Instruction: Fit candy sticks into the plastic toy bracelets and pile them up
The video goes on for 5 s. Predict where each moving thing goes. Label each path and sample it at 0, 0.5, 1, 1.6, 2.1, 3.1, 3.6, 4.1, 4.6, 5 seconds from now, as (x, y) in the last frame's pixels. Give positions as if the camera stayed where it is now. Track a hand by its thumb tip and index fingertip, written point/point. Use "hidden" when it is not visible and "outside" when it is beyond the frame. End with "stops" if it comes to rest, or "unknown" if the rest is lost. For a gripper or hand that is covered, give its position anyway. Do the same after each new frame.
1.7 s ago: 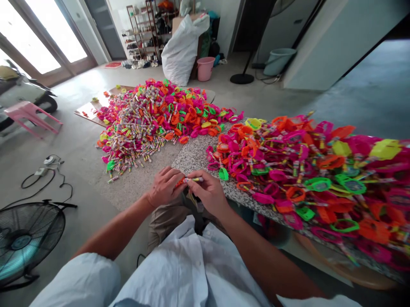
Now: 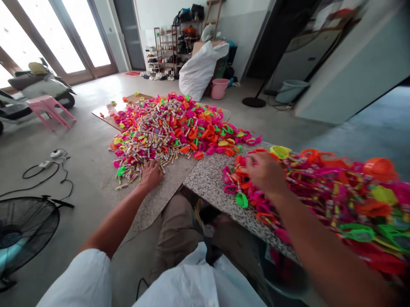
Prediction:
orange toy bracelet: (199, 155) (192, 159) (186, 167) (154, 182) (150, 191) (191, 199) (196, 197) (194, 201) (197, 203) (199, 202)
wrapped candy stick: hidden (166, 177) (168, 170) (168, 171) (175, 182) (208, 200) (213, 204) stops
left hand: (161, 170)/(161, 163) (165, 178)/(169, 175) (168, 178)/(171, 172) (153, 183)/(154, 184) (155, 192)/(151, 198) (195, 202)/(190, 202) (200, 203)/(200, 197) (204, 206)/(197, 200) (207, 208)/(199, 206) (207, 207)/(206, 197)
right hand: (250, 159)/(245, 159) (197, 161)/(195, 154) (189, 168)/(187, 164) (169, 175)/(168, 175) (171, 184)/(172, 183) (204, 201)/(201, 195) (207, 202)/(204, 199) (213, 199)/(209, 198) (210, 200)/(206, 198) (210, 201)/(207, 200)

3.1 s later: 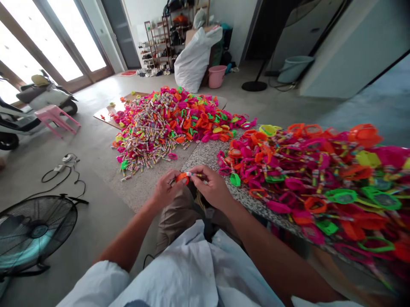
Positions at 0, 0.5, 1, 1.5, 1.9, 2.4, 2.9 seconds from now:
orange toy bracelet: (183, 177) (186, 175) (185, 179) (187, 180) (190, 179) (190, 184) (192, 186)
wrapped candy stick: (196, 176) (200, 179) (201, 176) (202, 177) (203, 178) (203, 180) (203, 185)
left hand: (185, 179)/(183, 181) (190, 180)/(191, 175) (193, 182)/(189, 179) (196, 183)/(190, 183) (196, 183)/(196, 175) (198, 186)/(194, 184) (201, 192)/(197, 189)
right hand: (192, 177)/(190, 173) (194, 178)/(193, 176) (197, 174)/(197, 174) (196, 175)/(195, 175) (197, 177)/(196, 177) (197, 179)/(198, 181) (200, 183)/(201, 187)

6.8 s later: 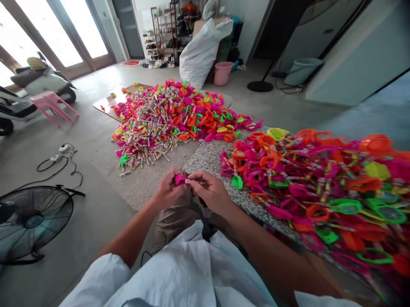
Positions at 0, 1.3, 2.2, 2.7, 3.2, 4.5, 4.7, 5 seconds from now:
pink toy bracelet: (180, 179) (190, 188) (353, 115) hidden hidden hidden hidden hidden
wrapped candy stick: (193, 182) (200, 187) (363, 130) hidden hidden hidden hidden hidden
orange toy bracelet: (184, 137) (184, 137) (184, 137) (184, 137) (178, 140) (183, 177) stops
left hand: (187, 184)/(184, 180) (196, 193)/(197, 185) (170, 163)/(169, 156) (178, 143)/(180, 138) (179, 143)/(178, 140) (189, 181)/(187, 180) (193, 184)/(190, 182) (192, 181)/(189, 181)
right hand: (188, 181)/(187, 180) (197, 187)/(194, 186) (352, 131)/(324, 124) (342, 122)/(337, 133) (202, 145)/(201, 144) (191, 179)/(189, 175) (194, 178)/(194, 178) (196, 180)/(195, 178)

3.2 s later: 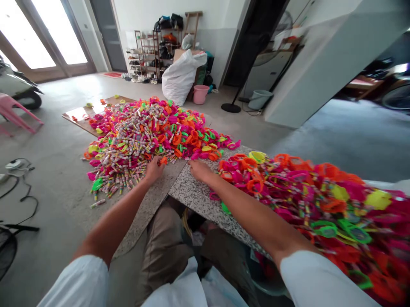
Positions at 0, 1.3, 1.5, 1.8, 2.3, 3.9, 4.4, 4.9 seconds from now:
orange toy bracelet: (163, 160) (173, 226) (177, 231) (177, 232) (183, 242) (198, 239) hidden hidden
wrapped candy stick: hidden (189, 217) (194, 220) (197, 224) (198, 221) (210, 224) hidden hidden
left hand: (164, 164)/(164, 160) (180, 221)/(176, 217) (185, 226)/(181, 221) (185, 223)/(179, 220) (192, 234)/(183, 231) (206, 238)/(197, 238) (148, 181)/(148, 171) (154, 181)/(154, 179)
right hand: (189, 167)/(188, 165) (183, 219)/(179, 212) (187, 221)/(186, 217) (189, 224)/(188, 219) (189, 222)/(187, 217) (199, 234)/(197, 230) unknown

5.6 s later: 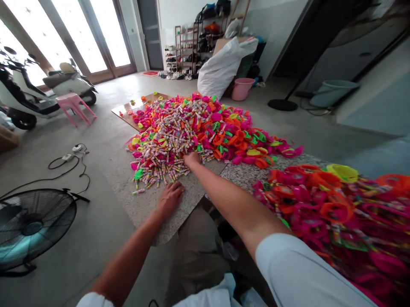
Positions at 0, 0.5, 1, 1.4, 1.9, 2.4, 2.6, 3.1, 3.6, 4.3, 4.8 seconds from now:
orange toy bracelet: hidden (182, 164) (183, 184) (175, 192) (179, 203) (215, 218) (220, 228) (229, 226) (242, 233) (240, 225) (238, 225)
wrapped candy stick: hidden hidden hidden (194, 181) (197, 187) (228, 218) (239, 228) (261, 237) (257, 228) (260, 242) (263, 247)
left hand: (182, 193)/(186, 188) (179, 190)/(182, 184) (179, 192)/(182, 184) (179, 198)/(177, 200) (182, 212)/(181, 208) (223, 233)/(219, 222) (231, 241)/(231, 235) (235, 241)/(231, 240) (245, 256)/(241, 235) (241, 237)/(238, 230) (244, 240)/(239, 233)
right hand: (183, 156)/(184, 159) (178, 163)/(180, 166) (181, 189)/(186, 194) (193, 182)/(190, 181) (193, 192)/(191, 190) (225, 224)/(225, 220) (237, 237)/(235, 229) (257, 242)/(255, 238) (255, 235)/(252, 228) (255, 245)/(248, 236) (261, 251)/(250, 242)

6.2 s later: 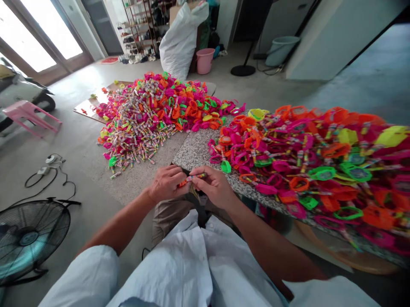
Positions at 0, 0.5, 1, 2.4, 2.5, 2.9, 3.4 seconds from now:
orange toy bracelet: (183, 183) (348, 98) hidden hidden hidden hidden hidden
pink toy bracelet: hidden hidden hidden (137, 129) (136, 140) (133, 149) (168, 162)
wrapped candy stick: hidden hidden hidden (176, 154) (180, 159) (181, 163) (182, 163)
left hand: (190, 181)/(182, 185) (162, 162)/(162, 156) (156, 163)/(159, 160) (137, 131)/(135, 123) (135, 137)/(134, 132) (138, 150)/(136, 150) (170, 166)/(170, 167)
right hand: (191, 179)/(190, 177) (351, 105)/(340, 102) unknown

